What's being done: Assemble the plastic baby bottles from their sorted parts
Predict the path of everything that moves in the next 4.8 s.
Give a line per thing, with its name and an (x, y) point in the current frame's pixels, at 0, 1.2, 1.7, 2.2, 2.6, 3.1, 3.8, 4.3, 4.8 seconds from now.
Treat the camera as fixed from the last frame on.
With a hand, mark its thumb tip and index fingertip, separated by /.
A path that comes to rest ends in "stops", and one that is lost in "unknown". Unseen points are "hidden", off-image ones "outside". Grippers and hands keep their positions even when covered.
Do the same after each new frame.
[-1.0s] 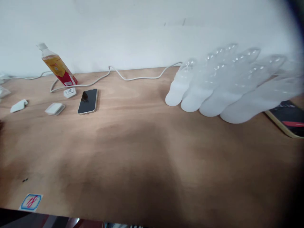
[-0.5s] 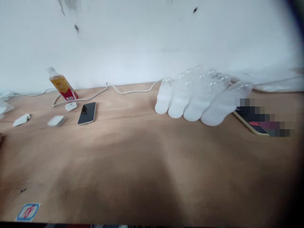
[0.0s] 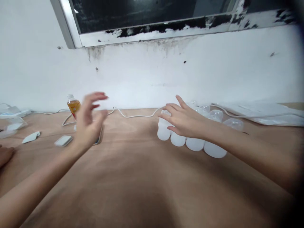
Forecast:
frosted baby bottle body: (164, 129) (124, 130) (136, 139) (129, 138) (132, 135) (115, 119) stops
clear dome bottle cap: (165, 115) (143, 132) (160, 123) stops
translucent screw ring: hidden (121, 125) (145, 139) (136, 135) (142, 132) (141, 124) (137, 133) (137, 132) (138, 126)
clear silicone nipple: hidden hidden hidden hidden (146, 132) hidden hidden (148, 124) (143, 127)
left hand: (112, 114)/(115, 105) (129, 130)/(124, 124) (135, 139)/(140, 136) (129, 144)/(132, 134) (132, 141)/(136, 131) (119, 122)/(113, 115) (140, 138)/(141, 129) (138, 134)/(139, 128) (136, 129)/(138, 124)
right hand: (167, 126)/(159, 117) (145, 136)/(143, 128) (138, 135)/(142, 141) (139, 147)/(132, 142) (144, 134)/(141, 128) (143, 125)/(142, 120) (135, 132)/(138, 129) (145, 123)/(145, 124) (144, 127)/(145, 125)

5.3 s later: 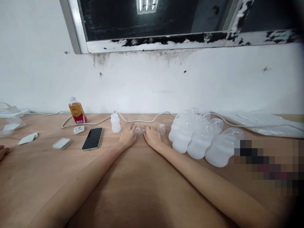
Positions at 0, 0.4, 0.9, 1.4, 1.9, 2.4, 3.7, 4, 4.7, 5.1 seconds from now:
frosted baby bottle body: (115, 124) (115, 124) (115, 124) (109, 122) stops
frosted baby bottle body: (181, 141) (181, 141) (173, 142) (156, 144) (142, 128) (125, 135) (116, 133) (132, 136) (127, 143) (129, 141)
clear dome bottle cap: (187, 125) (184, 124) (180, 122) (158, 127) (150, 119) (147, 117) hidden (166, 129) stops
translucent screw ring: hidden hidden hidden hidden (146, 123) (141, 119) (130, 124) (141, 134) (139, 136) (144, 135)
clear silicone nipple: hidden hidden hidden hidden hidden hidden (134, 120) (137, 123) (144, 133) (149, 132)
left hand: (137, 133)/(138, 126) (120, 114)/(115, 103) (116, 122)/(114, 114) (129, 126)/(127, 111) (153, 129)/(149, 120) (146, 129)/(146, 127) (135, 134)/(137, 122) (143, 142)/(143, 123) (143, 148)/(143, 136) (145, 146)/(141, 133)
right hand: (145, 132)/(146, 128) (178, 122)/(183, 113) (178, 131)/(179, 126) (154, 134)/(155, 128) (141, 126)/(145, 122) (138, 122)/(140, 116) (150, 121)/(152, 117) (139, 130)/(139, 132) (146, 138)/(141, 134) (149, 136)/(146, 132)

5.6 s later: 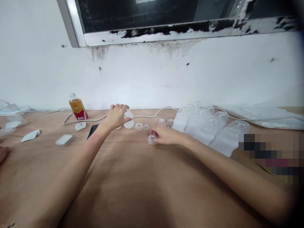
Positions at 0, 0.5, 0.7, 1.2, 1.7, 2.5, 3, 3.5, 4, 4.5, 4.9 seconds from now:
frosted baby bottle body: (118, 126) (118, 126) (118, 126) (118, 126) (118, 126) (118, 126) (118, 126) (116, 123) (114, 121) stops
translucent screw ring: (152, 139) (150, 141) (149, 141) (146, 137) (137, 136) hidden hidden (133, 128) stops
clear silicone nipple: (153, 135) (151, 136) (151, 136) (148, 134) (150, 123) hidden hidden hidden hidden hidden (155, 127)
left hand: (132, 119)/(129, 110) (126, 118)/(125, 111) (125, 120)/(125, 111) (150, 143)/(148, 136) (136, 139)/(137, 135) (138, 128)/(140, 128) (135, 127)/(137, 126) (134, 116)/(135, 110) (117, 121)/(116, 111) (116, 123)/(116, 110) (115, 117)/(115, 100)
right hand: (154, 139)/(153, 137) (151, 140)/(152, 138) (150, 139)/(150, 137) (148, 136)/(146, 134) (150, 124)/(148, 125) (149, 126)/(148, 122) (143, 126)/(141, 127) (140, 127)/(137, 120) (124, 123)/(123, 114) (125, 125)/(124, 113) (168, 110)/(165, 104)

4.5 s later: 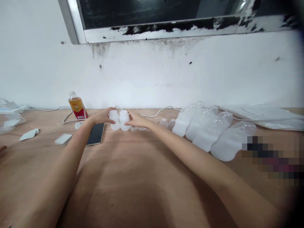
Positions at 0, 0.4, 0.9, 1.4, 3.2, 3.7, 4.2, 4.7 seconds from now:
frosted baby bottle body: (181, 126) (181, 126) (166, 134) (146, 149) (140, 148) (143, 142) (110, 131) (116, 129)
clear dome bottle cap: (188, 113) (183, 114) (176, 115) (163, 133) (176, 133) stops
translucent screw ring: hidden hidden (172, 120) (155, 136) (149, 145) (152, 137) (159, 145) (156, 144)
clear silicone nipple: hidden hidden hidden hidden hidden (157, 136) (160, 141) (158, 140)
left hand: (116, 122)/(117, 109) (116, 116)/(116, 99) (158, 122)/(151, 105) (167, 141)/(163, 128) (141, 153)/(143, 142) (147, 150)/(143, 135) (115, 132)/(107, 125) (134, 141)/(131, 128)
right hand: (125, 124)/(125, 112) (170, 110)/(167, 103) (169, 117)/(166, 113) (163, 133)/(158, 126) (157, 155)/(148, 151) (157, 137)/(154, 135) (159, 143)/(159, 141) (155, 142)/(157, 140)

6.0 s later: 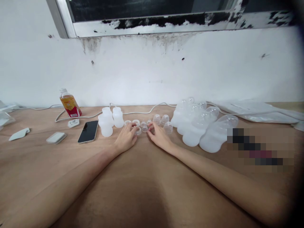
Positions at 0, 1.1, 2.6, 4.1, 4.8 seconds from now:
frosted baby bottle body: (192, 135) (180, 143) (134, 141) (135, 138) (137, 137)
clear dome bottle cap: (205, 117) (186, 123) (151, 125) hidden hidden
translucent screw ring: hidden (184, 129) (145, 128) (142, 134) (145, 131)
left hand: (135, 135)/(140, 129) (146, 139)/(146, 126) (150, 134)/(146, 130) (145, 143)/(142, 128) (147, 143)/(142, 128)
right hand: (149, 131)/(147, 126) (175, 118)/(181, 118) (149, 127)/(146, 121) (146, 142)/(143, 138) (150, 129)/(147, 126)

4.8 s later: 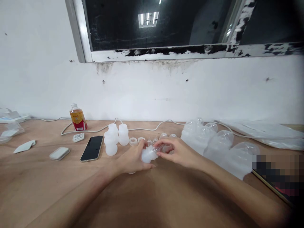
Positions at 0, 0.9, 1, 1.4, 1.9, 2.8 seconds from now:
frosted baby bottle body: (143, 158) (123, 148) (122, 147) (121, 144) stops
translucent screw ring: (152, 153) (151, 167) (152, 167) (149, 164) (142, 164) (134, 148)
clear silicone nipple: (157, 149) (154, 164) (154, 164) (152, 162) (156, 159) (158, 150)
left hand: (154, 167)/(148, 148) (123, 144)/(124, 134) (122, 143)/(123, 133) (151, 170)/(150, 153) (140, 166)/(141, 160) (137, 153)/(144, 149)
right hand: (158, 151)/(154, 147) (153, 167)/(151, 164) (153, 167)/(150, 163) (151, 164)/(152, 162) (154, 157)/(158, 160) (160, 150)/(159, 143)

